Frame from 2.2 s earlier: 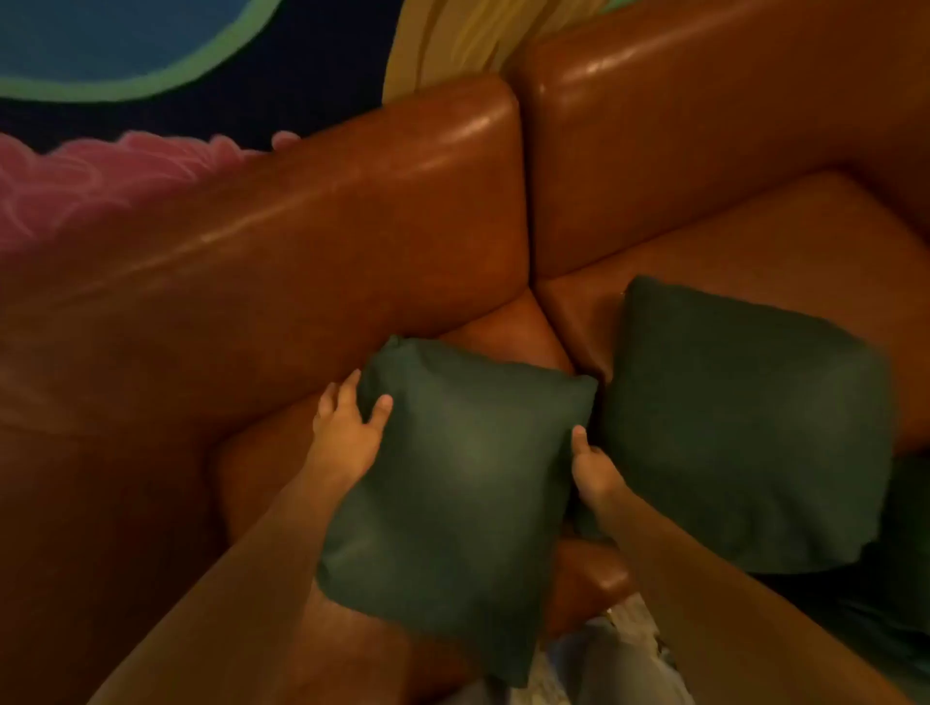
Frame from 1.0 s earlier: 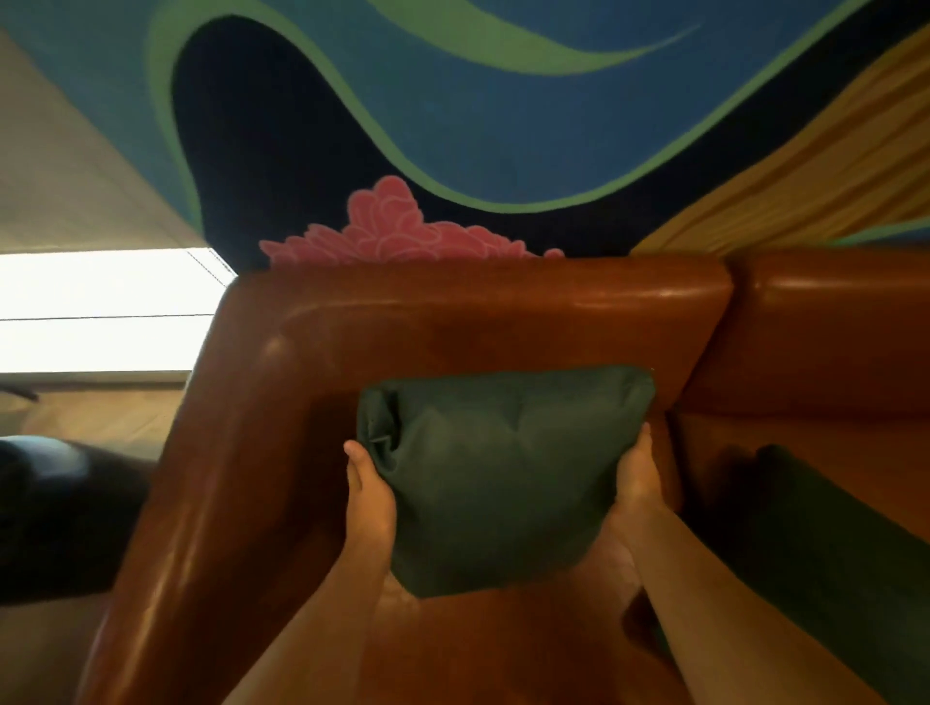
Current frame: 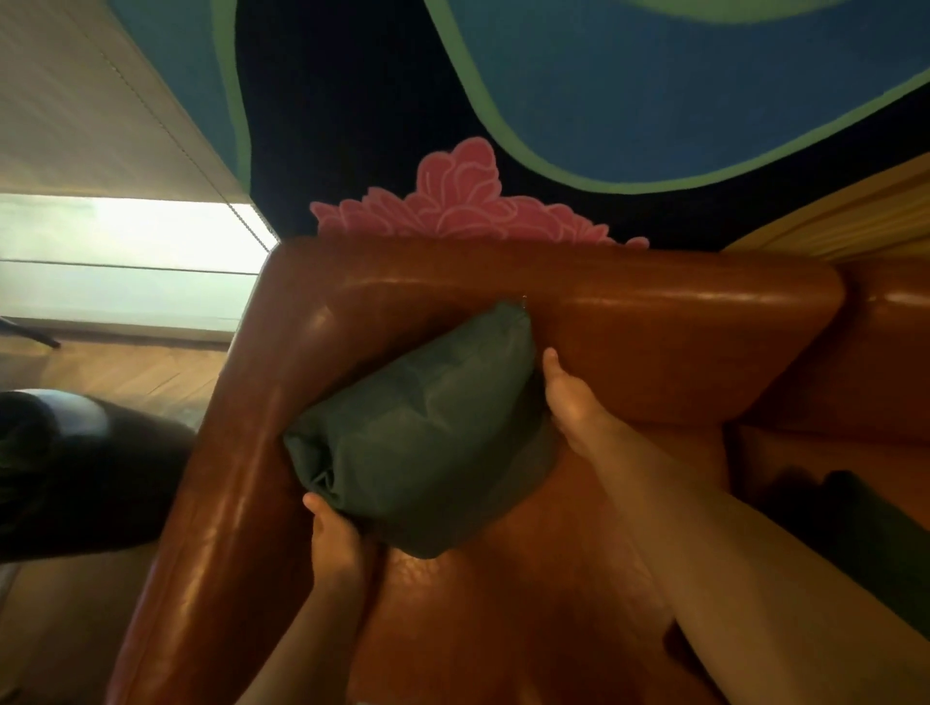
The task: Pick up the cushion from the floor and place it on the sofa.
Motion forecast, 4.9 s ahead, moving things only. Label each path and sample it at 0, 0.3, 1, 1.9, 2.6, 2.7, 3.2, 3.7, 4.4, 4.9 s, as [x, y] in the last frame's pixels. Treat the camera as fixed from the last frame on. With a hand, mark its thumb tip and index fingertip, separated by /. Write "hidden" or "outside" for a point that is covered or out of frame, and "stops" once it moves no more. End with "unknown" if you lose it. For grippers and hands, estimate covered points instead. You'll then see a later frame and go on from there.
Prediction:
dark green cushion: [429, 436] [410, 416] stops
dark green cushion: [869, 541] [869, 541] [869, 541] [869, 541] [900, 665] [907, 672] [916, 647] [792, 519] [623, 418] [605, 419]
left hand: [298, 497]/[329, 504] [399, 523]/[409, 535] [739, 538]/[703, 539] outside/[915, 581] [856, 536]/[804, 545] [867, 540]/[811, 550] [909, 524]/[821, 534] [818, 460]/[753, 479] [608, 409]/[576, 414] [599, 416]/[577, 425]
right hand: [546, 345]/[543, 373] [615, 395]/[588, 422] outside outside outside outside outside outside [857, 426]/[808, 429] [859, 440]/[827, 441]

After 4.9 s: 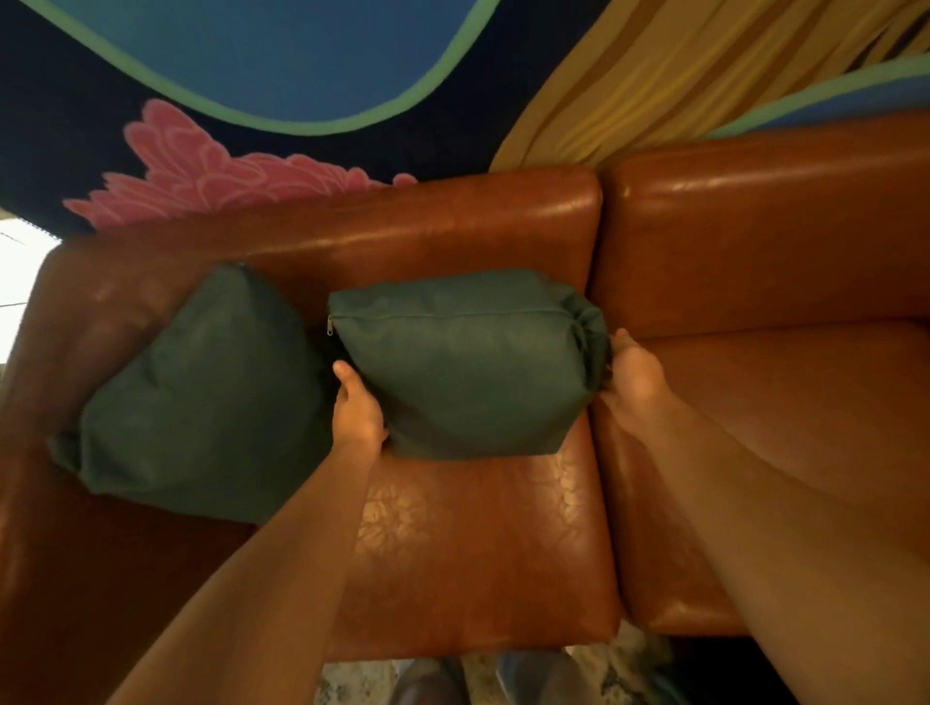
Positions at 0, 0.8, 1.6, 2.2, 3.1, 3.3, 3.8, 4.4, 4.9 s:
dark green cushion: [468, 363] [448, 334] stops
left hand: [337, 359]/[356, 373] [611, 487]/[597, 510] outside outside outside outside/[893, 670] outside/[866, 654] outside outside
right hand: [613, 335]/[588, 342] [790, 537]/[789, 527] outside outside outside outside outside outside outside

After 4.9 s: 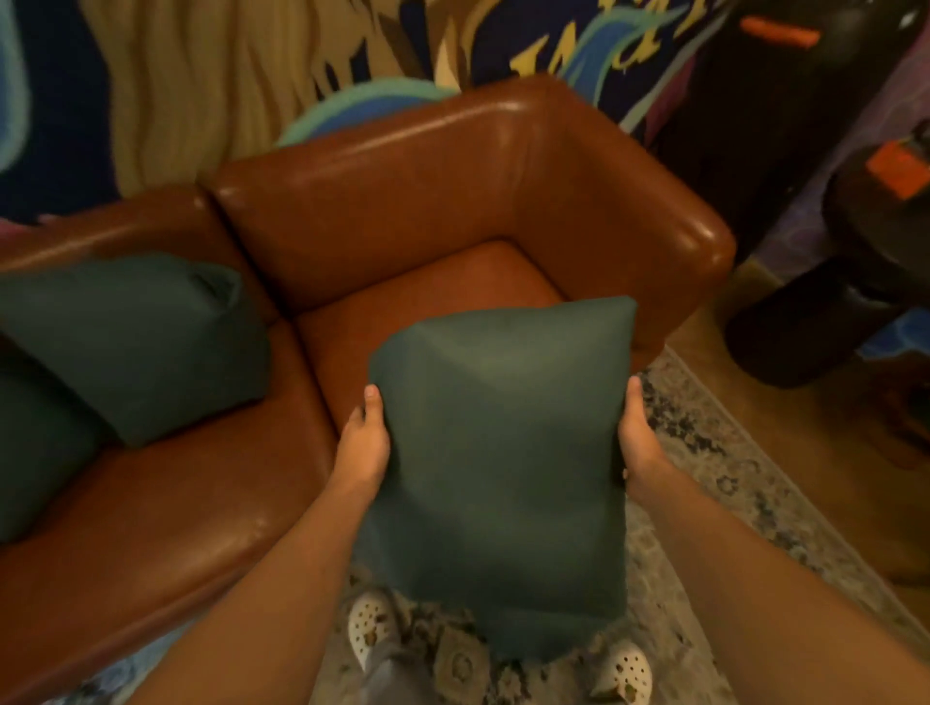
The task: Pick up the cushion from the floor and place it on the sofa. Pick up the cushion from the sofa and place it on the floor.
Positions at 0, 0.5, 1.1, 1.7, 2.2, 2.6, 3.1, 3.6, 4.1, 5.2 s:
dark green cushion: [501, 458] [366, 424] [358, 343] [372, 281] [361, 297] [350, 288] stops
dark green cushion: [538, 634] [538, 634] [538, 634] [538, 634] [538, 634] [538, 634] [538, 634] [538, 634] [538, 634] [537, 571]
left hand: [369, 387]/[376, 401] [139, 377]/[178, 389] [150, 310]/[194, 330] [232, 253]/[256, 256] [241, 262]/[260, 272] unknown
right hand: [634, 369]/[588, 405] [437, 330]/[440, 368] [406, 248]/[398, 269] [409, 199]/[393, 205] [400, 211]/[402, 238] unknown

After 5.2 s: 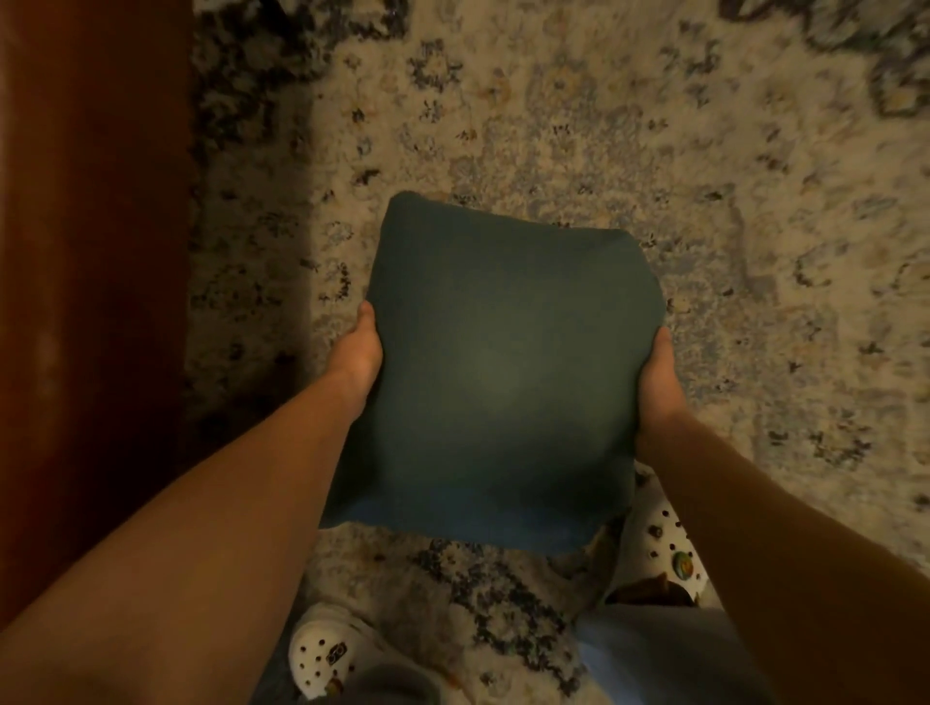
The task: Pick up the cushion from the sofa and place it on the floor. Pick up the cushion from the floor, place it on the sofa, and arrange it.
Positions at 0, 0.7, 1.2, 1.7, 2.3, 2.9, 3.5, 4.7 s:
dark green cushion: [501, 375] [461, 236] hidden hidden hidden outside outside outside

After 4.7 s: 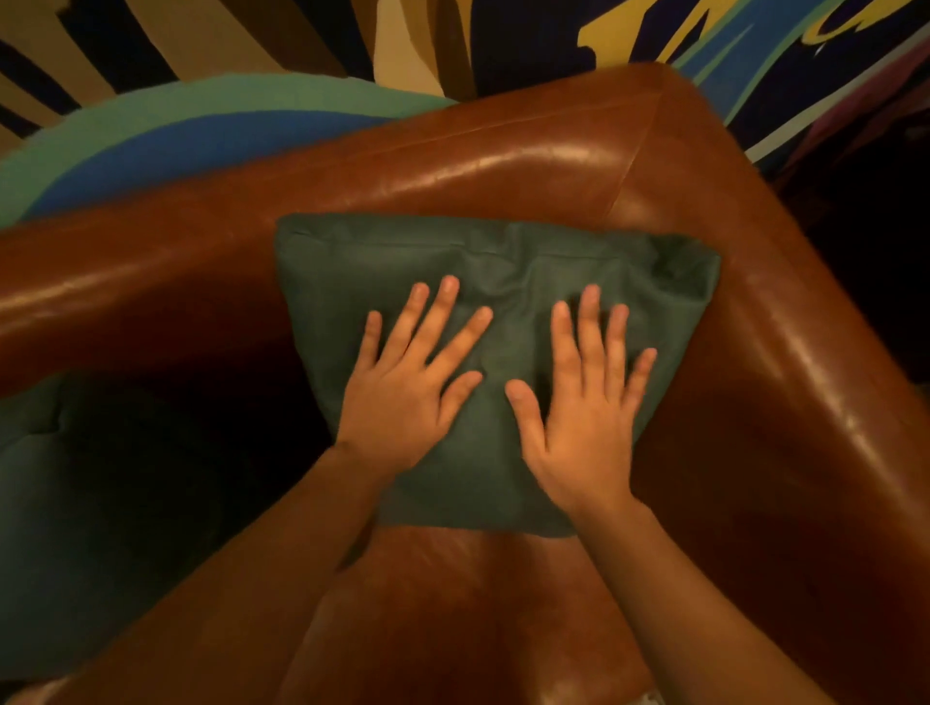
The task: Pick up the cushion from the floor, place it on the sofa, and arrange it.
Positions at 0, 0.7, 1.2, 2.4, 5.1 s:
dark green cushion: [494, 363] [496, 360] [489, 365] [487, 392] [490, 357]
left hand: [475, 369]/[479, 310] [452, 345]/[442, 284] [465, 472]/[465, 417] [429, 500]/[386, 451] [371, 530]/[379, 533]
right hand: [517, 376]/[564, 304] [533, 384]/[599, 321] [497, 381]/[534, 319] [498, 469]/[546, 431] [592, 533]/[587, 528]

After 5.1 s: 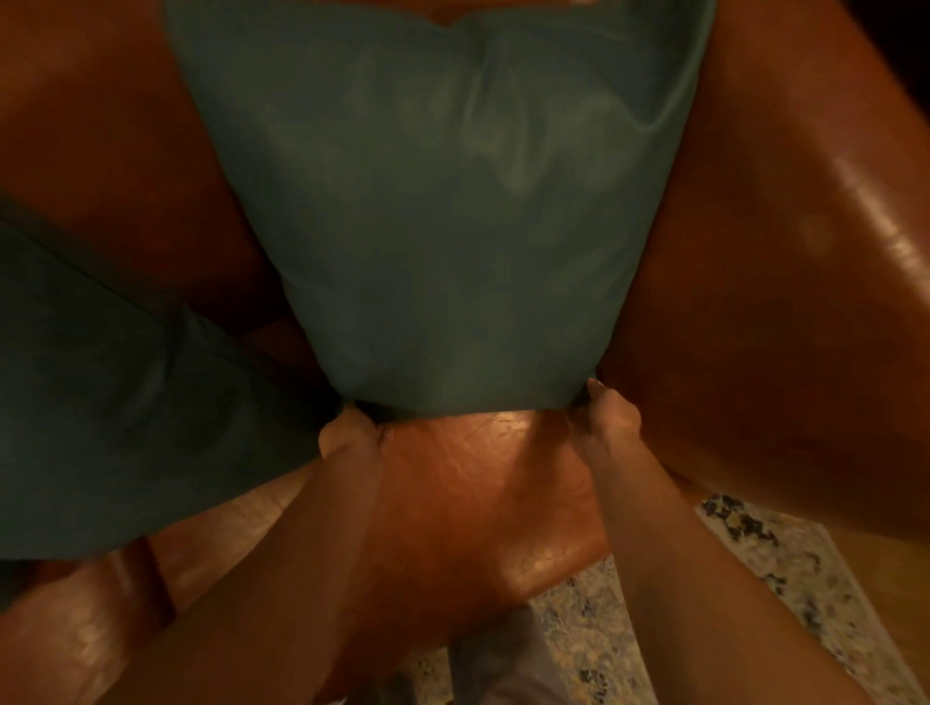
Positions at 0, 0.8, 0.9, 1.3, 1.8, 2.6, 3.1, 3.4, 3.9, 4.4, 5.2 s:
dark green cushion: [124, 407] [124, 407] [124, 407] [124, 407] [124, 407] [124, 407] [124, 407] [124, 407] [124, 407] [124, 407] [164, 324]
dark green cushion: [458, 211] [479, 252] [478, 259] [471, 258] [478, 237] [476, 234] [481, 227] [474, 228] [474, 235] [514, 198] [514, 198]
left hand: [352, 405]/[363, 412] [329, 184]/[249, 202] [282, 119]/[221, 150] [209, 49]/[199, 91] outside/[170, 22] outside/[176, 34] [441, 104]/outside [347, 60]/outside [317, 53]/outside outside outside
right hand: [580, 386]/[574, 382] [628, 160]/[662, 166] [663, 85]/[680, 98] outside/[646, 60] outside outside [462, 43]/outside [516, 51]/outside outside outside/[22, 227] outside

